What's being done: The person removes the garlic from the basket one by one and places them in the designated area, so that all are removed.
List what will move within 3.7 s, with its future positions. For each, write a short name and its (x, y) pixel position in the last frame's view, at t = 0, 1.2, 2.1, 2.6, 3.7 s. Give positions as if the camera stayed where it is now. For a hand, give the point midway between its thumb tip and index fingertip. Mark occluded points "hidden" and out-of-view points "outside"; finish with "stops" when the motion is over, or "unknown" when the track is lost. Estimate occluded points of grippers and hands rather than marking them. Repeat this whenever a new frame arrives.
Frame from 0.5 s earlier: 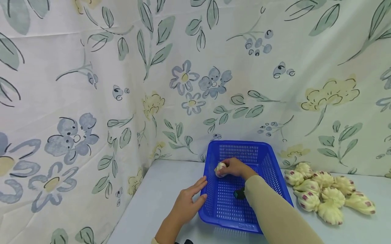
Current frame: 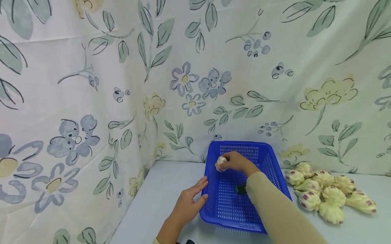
white and purple garlic bulb: (221, 163) (293, 161) (362, 203) (361, 218) (356, 217)
right hand: (219, 163) (293, 158) (365, 199) (370, 220) (366, 218)

